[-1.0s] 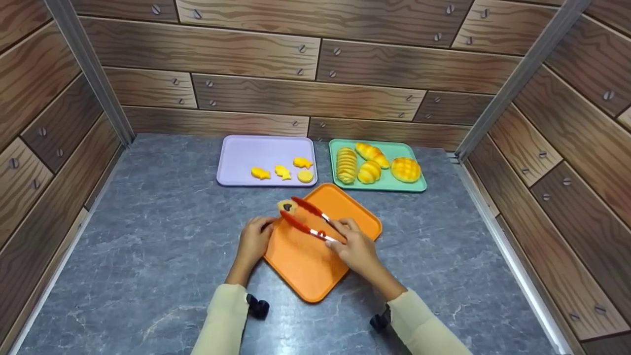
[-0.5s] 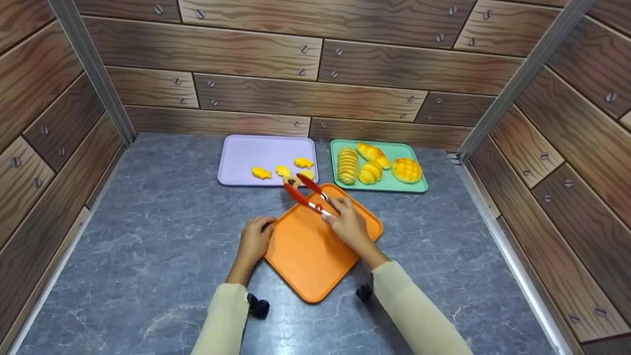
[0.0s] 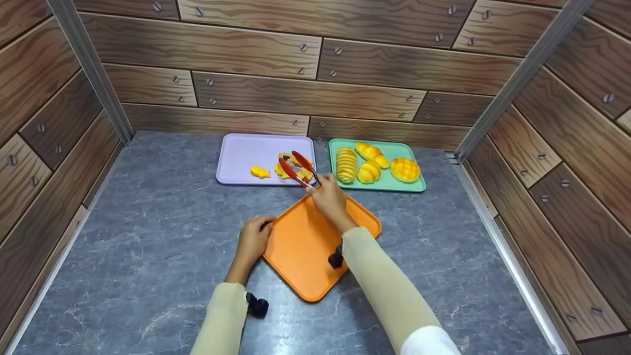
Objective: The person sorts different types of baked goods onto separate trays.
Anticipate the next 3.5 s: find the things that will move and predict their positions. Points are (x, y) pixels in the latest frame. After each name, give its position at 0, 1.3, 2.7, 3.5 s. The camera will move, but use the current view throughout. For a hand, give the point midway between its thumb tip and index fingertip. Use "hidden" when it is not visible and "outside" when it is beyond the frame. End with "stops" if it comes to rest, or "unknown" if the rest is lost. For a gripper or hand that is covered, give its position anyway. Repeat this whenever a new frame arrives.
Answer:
red kitchen tongs: (302, 173) (293, 168) (394, 223) (415, 234)
right hand: (321, 184) (312, 176) (407, 240) (426, 251)

